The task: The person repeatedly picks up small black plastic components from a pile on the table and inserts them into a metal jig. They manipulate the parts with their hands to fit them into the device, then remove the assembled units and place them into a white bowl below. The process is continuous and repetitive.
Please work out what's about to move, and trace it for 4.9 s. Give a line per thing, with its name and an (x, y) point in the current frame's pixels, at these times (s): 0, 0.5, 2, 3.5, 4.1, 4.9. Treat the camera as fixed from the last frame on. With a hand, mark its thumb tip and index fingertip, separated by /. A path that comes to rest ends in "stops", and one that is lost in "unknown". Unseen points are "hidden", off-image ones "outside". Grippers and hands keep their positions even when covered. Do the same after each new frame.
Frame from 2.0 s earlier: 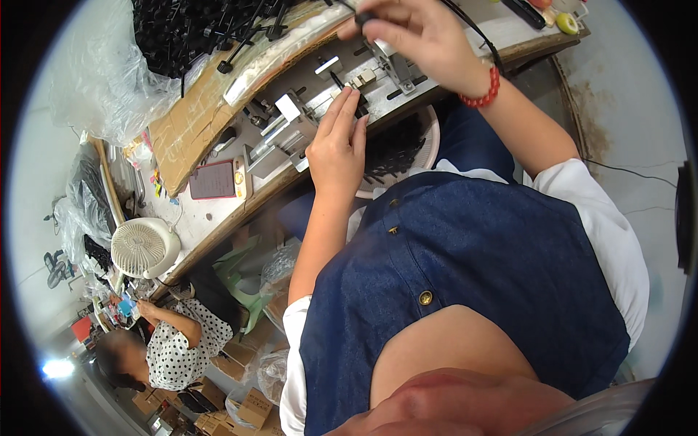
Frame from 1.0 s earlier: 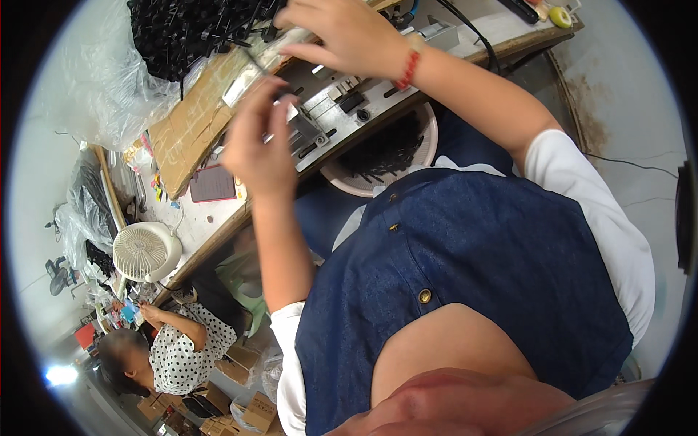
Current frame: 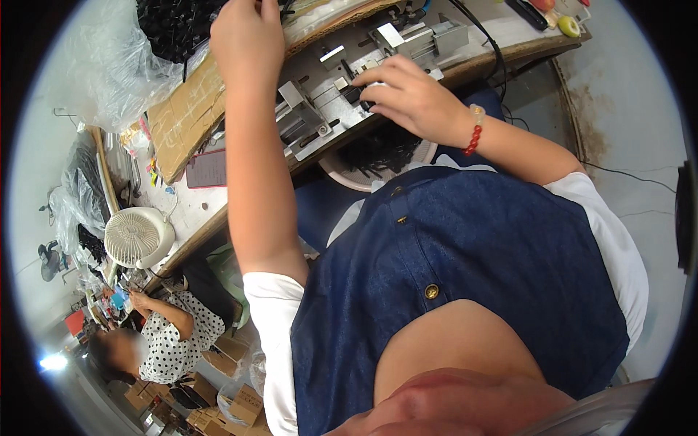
black plastic stem part: hidden hidden (227, 19) (354, 91) (352, 86) hidden
black plastic stem part: hidden hidden hidden hidden (372, 19) (351, 84)
left hand: outside outside (227, 34)/(239, 11) (364, 113)/(364, 96) (368, 110)/(364, 83) outside
right hand: (377, 107)/(367, 97) (369, 106)/(361, 96) (379, 108)/(363, 98) outside (387, 45)/(374, 28) (371, 104)/(361, 92)

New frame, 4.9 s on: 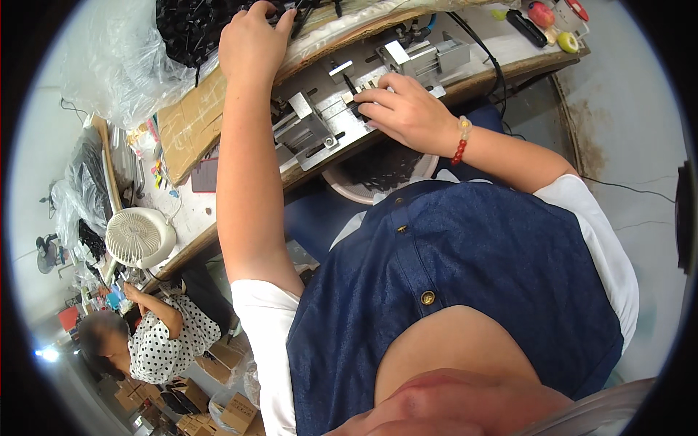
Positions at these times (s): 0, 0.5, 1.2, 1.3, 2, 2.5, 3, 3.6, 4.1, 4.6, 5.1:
black plastic stem part: hidden (252, 31) (230, 21) (227, 26) (340, 118) (356, 100) (357, 100) hidden hidden hidden hidden
black plastic stem part: hidden hidden hidden hidden hidden hidden (388, 53) (354, 99) hidden hidden hidden
black plastic stem part: hidden hidden hidden hidden hidden hidden hidden (241, 50) (346, 101) (357, 100) hidden
left hand: (288, 11)/(267, 10) (267, 25)/(246, 27) (220, 19)/(219, 10) (221, 26)/(216, 15) (347, 130)/(340, 115) (368, 122)/(367, 107) (372, 122)/(365, 95) (238, 54)/(246, 45) (350, 113)/(345, 94) (371, 120)/(368, 102) (261, 33)/(242, 30)
right hand: (374, 118)/(365, 107) outside (375, 123)/(369, 113) (374, 120)/(366, 112) (338, 9)/outside outside (405, 68)/(394, 53) (378, 119)/(369, 111) outside outside (380, 121)/(371, 111)

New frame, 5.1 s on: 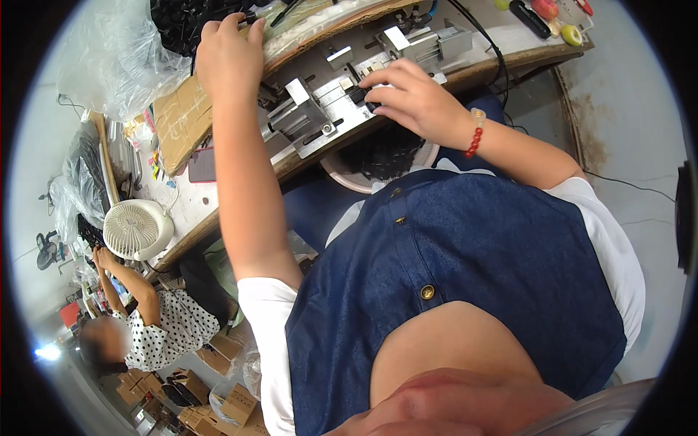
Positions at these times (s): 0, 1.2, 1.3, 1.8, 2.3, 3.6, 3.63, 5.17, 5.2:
black plastic stem part: (248, 20) (357, 84) (357, 84) hidden hidden hidden hidden hidden hidden
black plastic stem part: hidden hidden hidden (232, 32) (328, 77) hidden hidden hidden hidden
left hand: (262, 19)/(242, 16) (370, 108)/(370, 91) (365, 105)/(365, 86) (233, 35)/(239, 19) (336, 87)/(332, 72) (304, 2)/outside (300, 4)/outside (230, 22)/(217, 10) (230, 22)/(216, 10)
right hand: (381, 107)/(372, 96) outside outside (381, 107)/(371, 99) (326, 0)/outside (376, 110)/(365, 98) stops

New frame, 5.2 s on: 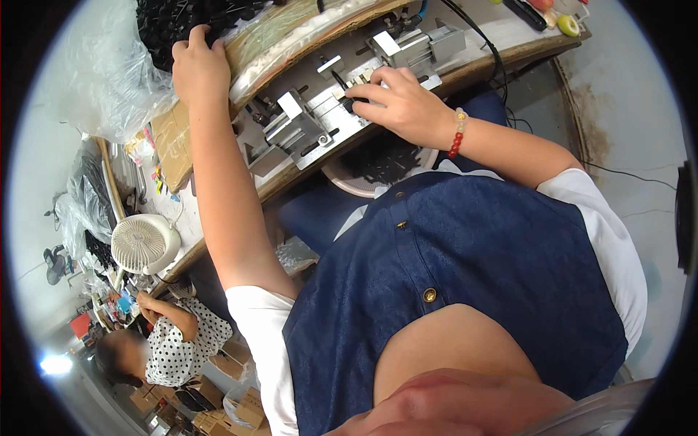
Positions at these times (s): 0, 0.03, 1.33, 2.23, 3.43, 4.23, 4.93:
black plastic stem part: (211, 36) (212, 34) (352, 95) hidden hidden hidden hidden
left hand: (218, 37)/(204, 27) (218, 37)/(203, 27) (366, 115)/(362, 101) (228, 73)/(224, 61) (297, 28)/(283, 21) (337, 100)/(332, 82) (355, 106)/(351, 87)
right hand: (376, 115)/(362, 108) (375, 115)/(362, 107) outside (372, 115)/(361, 109) (380, 95)/(372, 78) outside (374, 19)/(365, 11)

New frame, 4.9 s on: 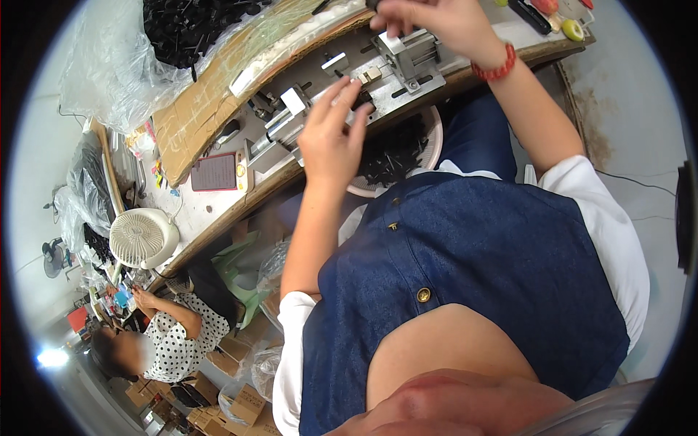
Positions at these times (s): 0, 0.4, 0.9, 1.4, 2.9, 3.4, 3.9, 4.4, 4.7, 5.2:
black plastic stem part: (373, 5) (352, 97) hidden hidden hidden hidden hidden hidden hidden hidden
black plastic stem part: hidden hidden (250, 9) (224, 20) (357, 111) (357, 91) hidden hidden hidden hidden
black plastic stem part: hidden hidden hidden hidden hidden hidden (371, 86) (353, 91) hidden hidden
black plastic stem part: hidden hidden hidden hidden hidden hidden hidden (285, 5) (292, 40) (356, 93)
left hand: (360, 103)/(356, 83) (250, 8)/outside (257, 6)/(245, 3) (212, 26)/(220, 19) (360, 129)/(356, 110) (369, 115)/(368, 99) (348, 97)/(345, 75) (288, 9)/outside (309, 56)/(299, 41) (371, 110)/(366, 97)
right hand: (383, 16)/(373, 8) (375, 116)/(366, 108) (355, 78)/(350, 63) outside outside outside (389, 105)/(376, 90) (377, 115)/(362, 102) outside outside

